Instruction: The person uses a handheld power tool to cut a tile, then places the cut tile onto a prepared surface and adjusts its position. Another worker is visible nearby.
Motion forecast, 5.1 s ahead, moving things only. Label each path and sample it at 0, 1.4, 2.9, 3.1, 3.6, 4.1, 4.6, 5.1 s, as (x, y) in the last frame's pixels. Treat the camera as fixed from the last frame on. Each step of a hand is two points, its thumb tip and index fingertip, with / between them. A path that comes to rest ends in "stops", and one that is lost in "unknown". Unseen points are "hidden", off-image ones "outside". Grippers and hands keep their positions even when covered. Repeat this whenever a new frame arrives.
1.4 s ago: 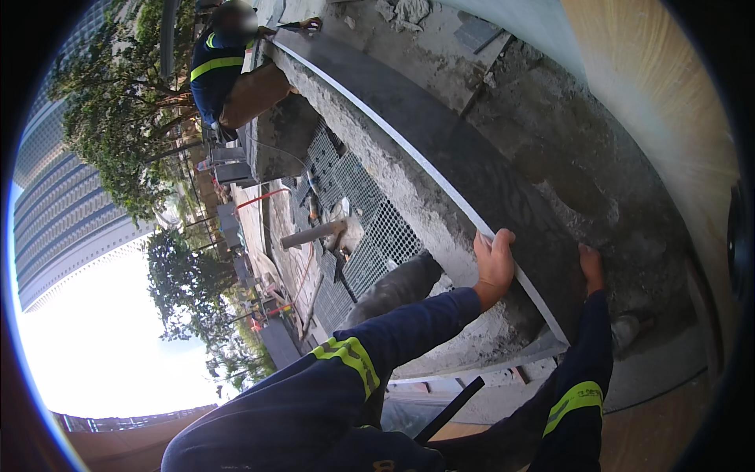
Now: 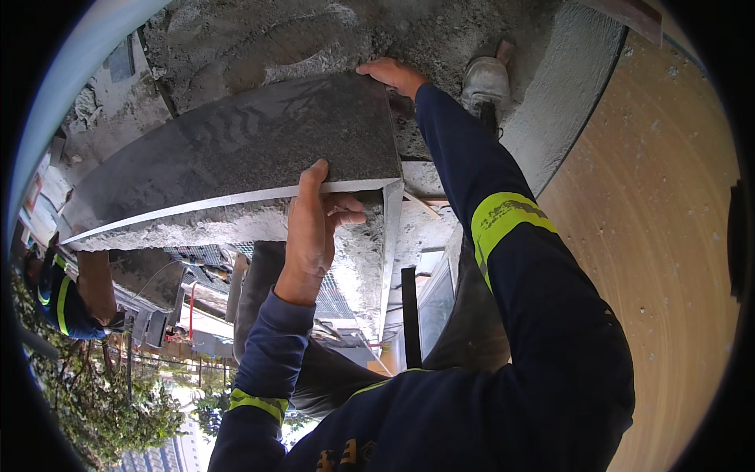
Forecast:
long dark stone slab: (254, 147) (235, 154) (239, 154) (232, 164) (220, 171) (188, 167) (157, 176) (154, 161)
left hand: (318, 170)/(337, 170) (346, 161)/(361, 147) (350, 161)/(366, 149) (347, 161)/(361, 147) (344, 152)/(362, 149) (365, 140)/(379, 139) (377, 136)/(392, 125) (276, 129)/(290, 123)
right hand: (351, 69)/(352, 71) (360, 61)/(353, 68) (355, 69)/(360, 70) (388, 64)/(380, 62) (387, 171)/(395, 140) (414, 96)/(402, 89) (393, 115)/(385, 107) (411, 106)/(401, 97)

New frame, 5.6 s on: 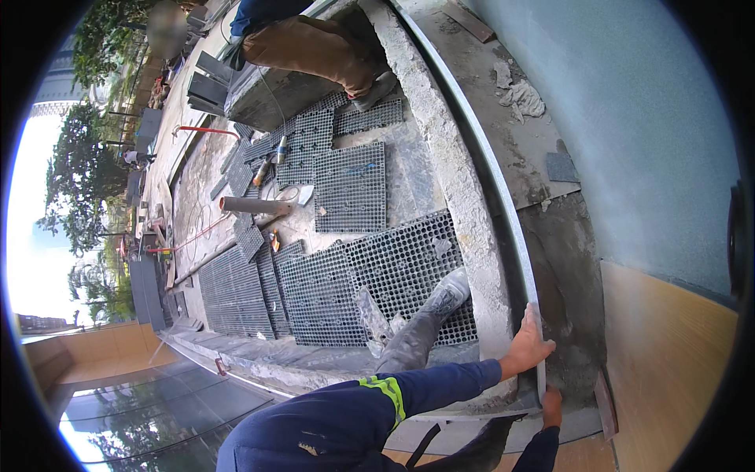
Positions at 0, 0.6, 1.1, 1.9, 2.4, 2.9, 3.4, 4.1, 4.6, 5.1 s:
long dark stone slab: (498, 171) (508, 238) (494, 255) (499, 260) (494, 259) (493, 257) (500, 257) (518, 269) (501, 240) (502, 221)
reddish wooden batten: (568, 404) (568, 404) (568, 404) (568, 404) (568, 404) (568, 404) (568, 404) (556, 403) (574, 408) (614, 287)
left hand: (549, 341)/(526, 305) (539, 344)/(558, 340) (539, 369)/(550, 368) (541, 385)/(553, 392) (541, 387)/(553, 393) (542, 402)/(555, 391) (544, 404)/(553, 392) (543, 406)/(546, 392) (539, 411)/(538, 400) (541, 393)/(546, 379)
right hand: (547, 388)/(542, 383) (553, 383)/(547, 381) (543, 338)/(539, 333) (542, 340)/(538, 334) (537, 330)/(532, 330) (537, 328)/(533, 326) (538, 331)/(534, 329) (544, 397)/(542, 405) (569, 402)/(573, 409) (603, 297)/(616, 285)

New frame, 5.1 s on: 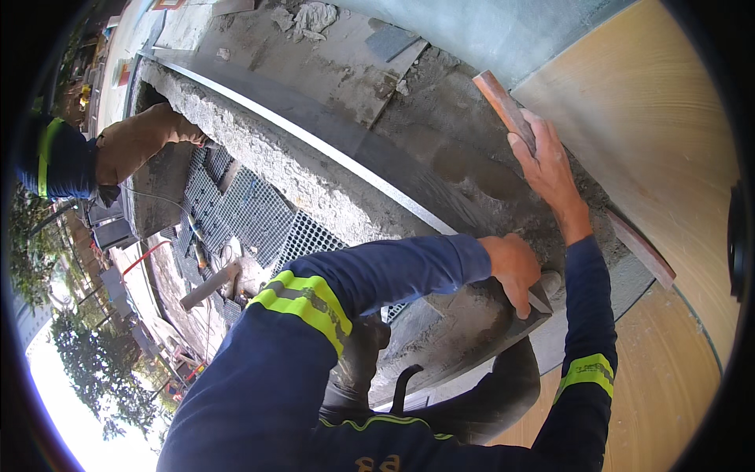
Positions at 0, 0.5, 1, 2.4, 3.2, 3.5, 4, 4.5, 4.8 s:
long dark stone slab: (348, 147) (325, 153) stops
reddish wooden batten: (512, 116) (416, 81) (392, 97) (378, 81) (375, 79) (381, 77) stops
small grey tile offcut: (390, 41) (390, 41) (408, 40) (409, 34) (409, 31) (414, 34) (404, 22) stops
left hand: (518, 310)/(520, 282) (394, 151)/(406, 170) (406, 59)/(382, 32) (404, 15)/(381, 9) (397, 16)/(388, 17) (404, 15)/(391, 18) (409, 19)/(389, 20) (388, 5)/(379, 10) (395, 15)/(398, 10)
right hand: (516, 140)/(525, 113) (416, 78)/(422, 91) (391, 91)/(400, 97) (376, 73)/(391, 77) (372, 67)/(378, 82) (377, 68)/(386, 83) (381, 84)/(391, 92) (588, 275)/(591, 272) (542, 396)/(535, 391)

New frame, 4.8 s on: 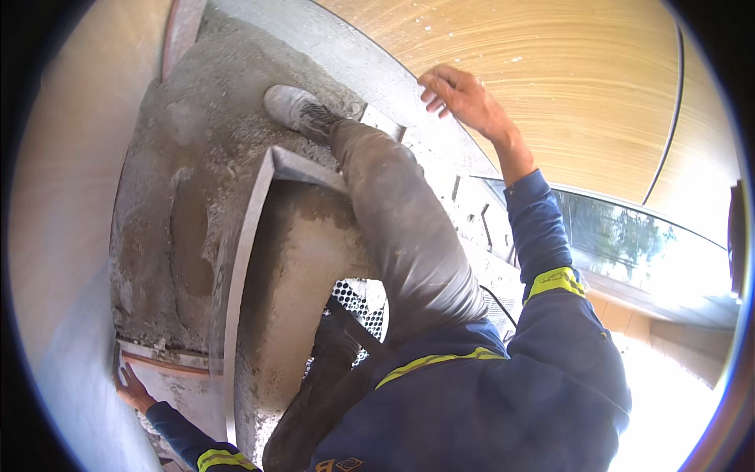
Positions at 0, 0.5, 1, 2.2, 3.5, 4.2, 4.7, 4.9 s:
thin pale wooden wedge: hidden (396, 178) hidden (167, 436) (214, 416) (206, 438) stops
left hand: (117, 370)/(112, 365) (111, 371)/(110, 368) (119, 384)/(117, 376) (134, 379)/(120, 370) (213, 378)/(212, 374) (222, 400)/(221, 398) stops
right hand: (425, 77)/(420, 86) (410, 181)/(409, 187) (429, 148)/(431, 149) (169, 380)/(156, 358) (166, 385)/(161, 362) (168, 382)/(157, 357) (167, 380)/(152, 351) (166, 380)/(152, 353)

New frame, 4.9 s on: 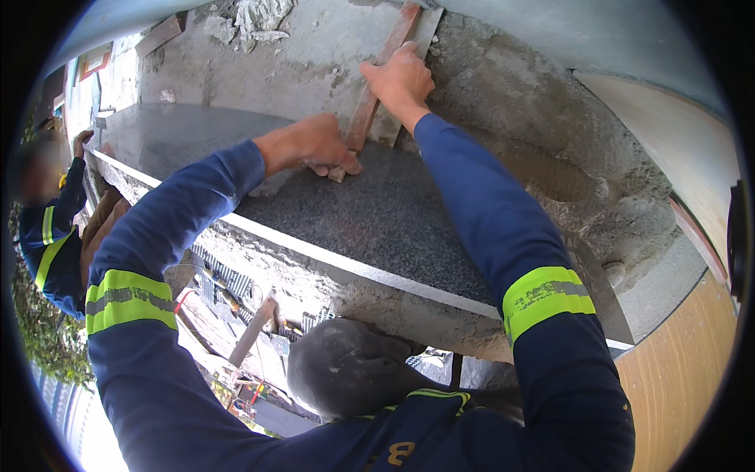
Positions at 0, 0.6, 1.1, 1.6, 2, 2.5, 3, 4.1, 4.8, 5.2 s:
long dark stone slab: (348, 218) (348, 218) (348, 218) (348, 218) (348, 218) (348, 218) (468, 232) (428, 240) (387, 235) (379, 232)
thin pale wooden wedge: (339, 171) (337, 175) (334, 170) (345, 167) (338, 154) (351, 155) stops
left hand: (353, 172)/(333, 169) (355, 171)/(339, 168) (354, 169)/(334, 168) (368, 150)/(345, 142) (343, 143)/(316, 135) (432, 138)/(427, 117) (600, 272)/(591, 259) (582, 309)/(582, 304) (604, 327)/(602, 310) (606, 330)/(610, 319)
right hand: (364, 68)/(406, 57) (369, 65)/(391, 65) (366, 60)/(386, 60) (370, 60)/(388, 62) (423, 67)/(438, 62) (643, 339)/(644, 322) (606, 336)/(602, 319) (603, 336)/(611, 303) (617, 298)/(607, 281) (617, 288)/(605, 275)

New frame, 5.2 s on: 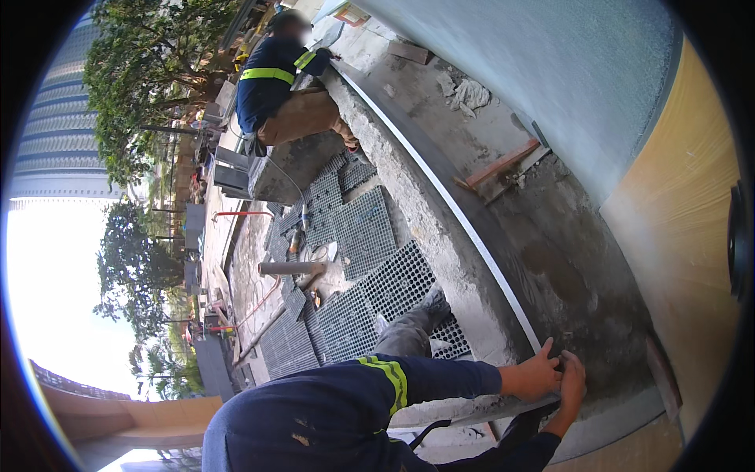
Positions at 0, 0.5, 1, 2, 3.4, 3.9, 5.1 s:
long dark stone slab: (460, 203) (464, 205) (468, 212) (496, 247) (508, 289) (462, 215) (450, 182)
left hand: (545, 389)/(553, 386) (551, 397)/(554, 393) (549, 396)/(549, 395) (526, 335)/(540, 331) (522, 348)/(548, 339) (539, 360)/(542, 348) (518, 334)/(531, 317)
right hand: (570, 361)/(566, 354) (575, 360)/(574, 355) (573, 362)/(571, 358) (578, 350)/(575, 344) (547, 314)/(542, 316) (574, 346)/(572, 342) (555, 343)/(555, 339)

